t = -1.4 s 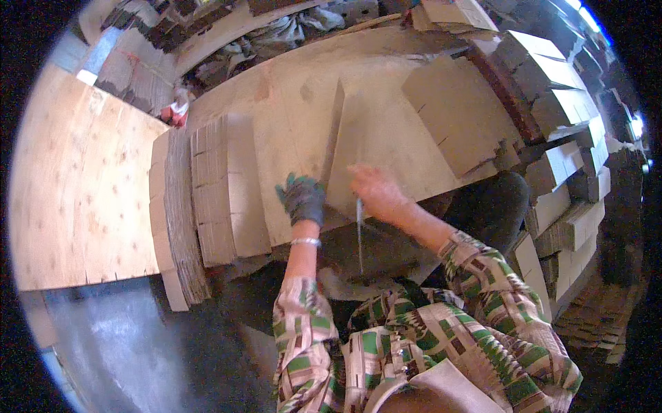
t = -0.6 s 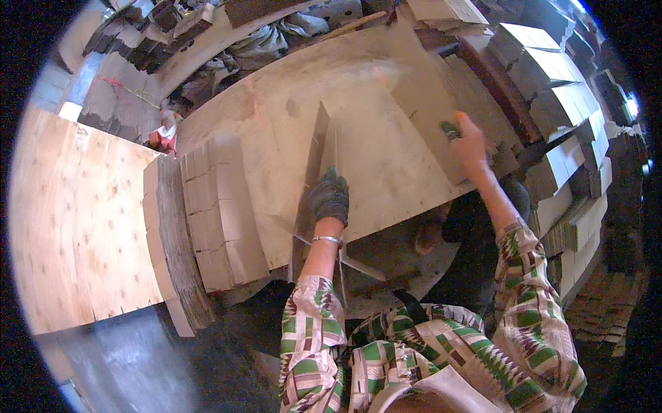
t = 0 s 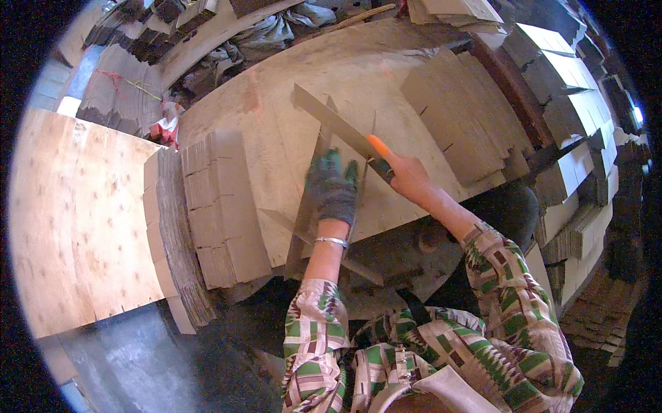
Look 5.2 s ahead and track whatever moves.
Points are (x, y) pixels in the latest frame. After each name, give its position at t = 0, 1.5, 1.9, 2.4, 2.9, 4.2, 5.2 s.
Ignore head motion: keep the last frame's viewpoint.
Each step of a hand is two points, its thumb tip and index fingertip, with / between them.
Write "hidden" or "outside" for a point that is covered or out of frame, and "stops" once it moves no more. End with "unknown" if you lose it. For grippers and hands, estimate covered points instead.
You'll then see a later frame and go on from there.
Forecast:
long slotted cardboard strip: (313, 178) (313, 178) (311, 195) (304, 196) (301, 198) (126, 217) hidden
long slotted cardboard strip: (359, 191) (362, 204) (354, 213) (355, 202) (353, 198) hidden hidden
short slotted cardboard strip: (313, 244) (329, 258) (314, 247) (310, 238) (311, 237) hidden hidden
short slotted cardboard strip: (339, 126) (356, 153) (353, 154) (355, 149) (354, 146) hidden hidden
short slotted cardboard strip: hidden hidden (451, 77) (325, 173) (318, 173) hidden hidden
left hand: (351, 162)/(337, 151) (333, 175)/(312, 164) (353, 229)/(344, 223) (350, 221)/(348, 221) (347, 216)/(346, 218) (149, 243)/(136, 233) (241, 239)/(234, 238)
right hand: (392, 170)/(374, 136) (419, 158)/(416, 124) (475, 134)/(477, 117) (383, 215)/(358, 181) (375, 214)/(350, 181) (368, 210)/(365, 202) (469, 141)/(471, 125)

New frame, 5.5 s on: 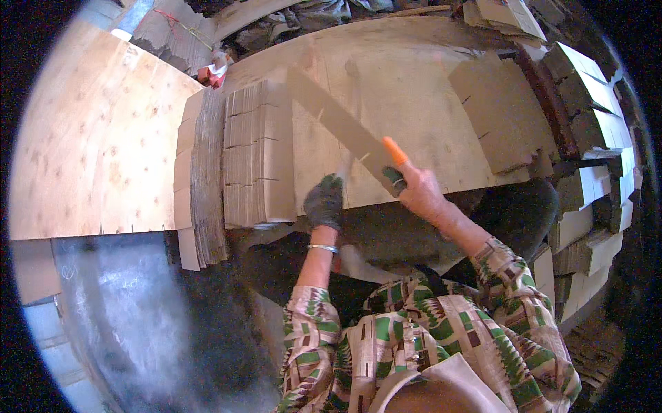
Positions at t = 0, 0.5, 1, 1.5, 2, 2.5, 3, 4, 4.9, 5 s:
long slotted cardboard strip: (346, 160) (398, 133) (408, 135) (407, 140) (413, 146) (408, 144) (384, 172) (399, 148) (392, 170) (392, 170)
short slotted cardboard strip: (346, 129) (357, 154) (344, 141) (331, 155) (354, 171) (375, 186) (354, 213) (347, 197) (350, 210) (350, 210)
long slotted cardboard strip: hidden hidden (255, 147) (336, 133) (366, 129) (365, 134) (378, 133) (389, 109) stops
short slotted cardboard strip: hidden hidden hidden hidden hidden hidden hidden (395, 94) (399, 121) (399, 121)
left hand: (335, 183)/(331, 181) (346, 185)/(318, 168) (268, 184)/(263, 182) (330, 178)/(330, 176) (342, 175)/(335, 172) (352, 156)/(332, 141) (339, 170)/(321, 158) (401, 149)/(394, 147) (368, 127)/(350, 119) (368, 130)/(347, 118)
right hand: (398, 179)/(391, 140) (405, 191)/(383, 157) (377, 164)/(362, 134) (381, 184)/(359, 150) (378, 193)/(361, 164) (402, 166)/(396, 155) (423, 158)/(420, 129) (433, 143)/(422, 105) (456, 145)/(454, 113) (464, 140)/(468, 109)

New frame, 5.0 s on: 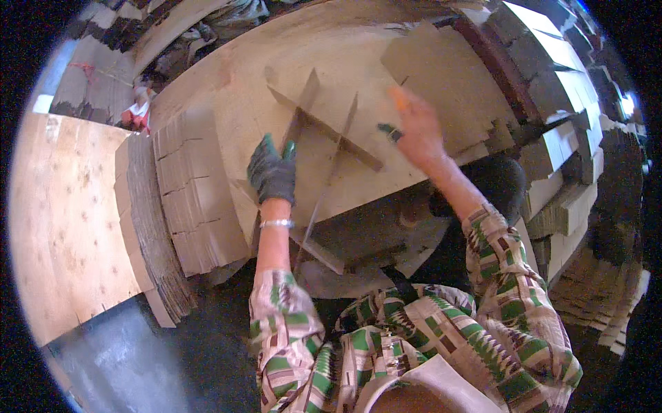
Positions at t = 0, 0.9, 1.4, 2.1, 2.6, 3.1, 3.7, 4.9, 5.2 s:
short slotted cardboard strip: (294, 233) (281, 215) (283, 216) (283, 214) (290, 223) (297, 233) hidden hidden hidden
long slotted cardboard strip: (289, 141) (265, 192) (258, 197) (262, 190) (270, 178) (275, 179) (84, 214) hidden hidden
short slotted cardboard strip: (325, 128) (327, 123) (325, 123) (332, 123) (342, 131) (332, 117) hidden hidden hidden
short slotted cardboard strip: hidden (291, 148) (285, 151) (287, 157) (293, 165) (316, 174) hidden hidden hidden
long slotted cardboard strip: hidden hidden hidden hidden hidden hidden hidden (202, 186) (258, 157)
short slotted cardboard strip: hidden hidden hidden hidden hidden hidden hidden (430, 64) (288, 104)
left hand: (291, 144)/(267, 136) (314, 197)/(313, 199) (320, 197)/(319, 198) (321, 195)/(318, 195) (270, 179)/(266, 181) (292, 183)/(269, 181) (112, 228)/(96, 220) (201, 222)/(198, 224) (254, 202)/(255, 201)
right hand: (401, 129)/(399, 94) (356, 184)/(326, 153) (351, 184)/(319, 157) (346, 190)/(314, 160) (351, 198)/(320, 169) (370, 155)/(370, 127) (316, 182)/(310, 177) (463, 108)/(463, 90) (354, 147)/(328, 104)

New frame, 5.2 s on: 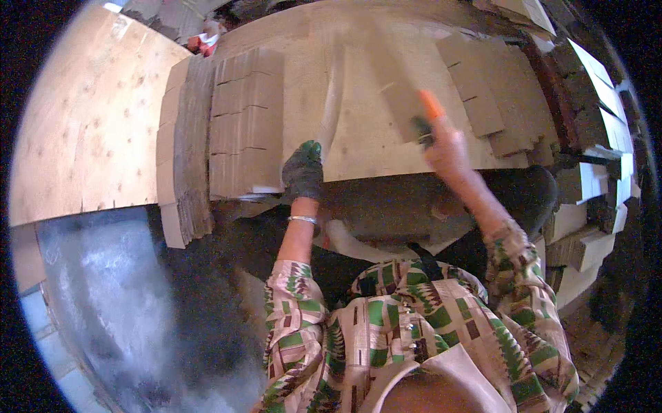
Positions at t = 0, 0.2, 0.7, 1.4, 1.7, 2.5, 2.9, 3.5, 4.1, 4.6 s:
long slotted cardboard strip: (330, 108) (372, 105) (378, 105) (396, 105) (363, 121) (386, 140) (384, 143) (391, 121) (388, 135) (388, 135)
short slotted cardboard strip: (391, 77) (316, 92) (331, 107) (332, 113) (292, 116) (361, 165) (352, 178) (344, 162) (350, 175) (350, 175)
long slotted cardboard strip: hidden hidden hidden (249, 120) (291, 118) (344, 105) (344, 106) (345, 111) (345, 98) (348, 102)
short slotted cardboard strip: (468, 85) (468, 85) (468, 85) (468, 85) (468, 85) (468, 85) (468, 85) (414, 52) (390, 71) (389, 72)
left hand: (314, 147)/(312, 146) (337, 151)/(340, 146) (349, 151)/(348, 151) (247, 161)/(232, 155) (280, 149)/(277, 146) (333, 130)/(319, 121) (341, 128)/(318, 109) (390, 115)/(383, 120) (365, 86)/(351, 84) (361, 84)/(359, 88)
right hand: (427, 135)/(427, 94) (389, 149)/(366, 110) (396, 166)/(376, 133) (364, 138)/(347, 108) (359, 155)/(329, 119) (388, 150)/(379, 133) (457, 97)/(478, 74) (445, 112)/(448, 71) (428, 127)/(420, 91) (428, 129)/(422, 97)

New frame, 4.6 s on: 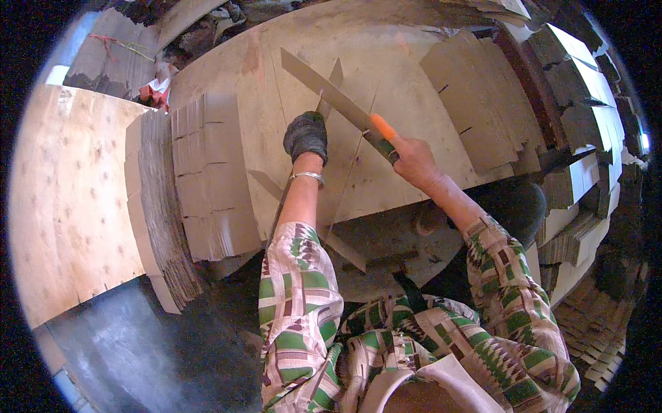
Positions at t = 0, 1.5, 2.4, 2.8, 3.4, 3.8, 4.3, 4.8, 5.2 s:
long slotted cardboard strip: (349, 178) (340, 180) (346, 169) (344, 165) (340, 185) (342, 183) hidden hidden hidden
short slotted cardboard strip: (318, 229) (296, 206) (303, 199) (303, 196) (311, 209) (305, 218) hidden hidden hidden
long slotted cardboard strip: (307, 139) (299, 144) (300, 146) (299, 144) (302, 144) (301, 146) (248, 149) (144, 205) (135, 205)
short slotted cardboard strip: (339, 101) (345, 109) (355, 102) (354, 102) (356, 108) (347, 108) hidden hidden hidden
short slotted cardboard strip: hidden (426, 91) (313, 135) (312, 134) (311, 137) (328, 157) hidden hidden hidden
left hand: (316, 118)/(315, 122) (338, 190)/(324, 182) (341, 176)/(340, 178) (344, 176)/(340, 176) (291, 155)/(292, 160) (273, 164)/(241, 167) (251, 173)/(253, 170) (161, 210)/(148, 201) (247, 218)/(208, 204)
right hand: (393, 151)/(378, 120) (449, 117)/(451, 84) (361, 171)/(338, 138) (359, 172)/(337, 137) (343, 162)/(322, 136) (380, 129)/(380, 95) (300, 165)/(291, 162) (379, 188)/(373, 177) (494, 124)/(495, 102)

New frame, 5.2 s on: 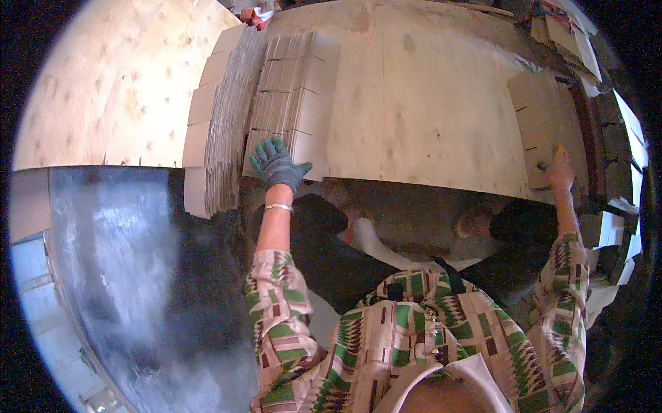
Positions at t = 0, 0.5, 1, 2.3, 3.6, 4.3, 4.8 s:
long slotted cardboard strip: hidden (321, 93) (410, 138) (452, 123) (440, 134) (441, 149) (432, 144)
short slotted cardboard strip: hidden (529, 118) (450, 97) (398, 113) (382, 120) (411, 164) (386, 186)
long slotted cardboard strip: hidden hidden hidden (304, 102) (388, 111) (398, 115) (400, 110)
left hand: (306, 164)/(273, 137) (296, 139)/(292, 141) (388, 154)/(387, 148) (293, 139)/(283, 138) (365, 147)/(366, 143) (378, 135)/(361, 120) (380, 137)/(363, 115)
right hand: (554, 163)/(560, 143) (534, 153)/(540, 146) (469, 159)/(479, 118) (425, 144)/(416, 106) (417, 166)/(406, 121) (433, 163)/(429, 119) (463, 135)/(473, 100)

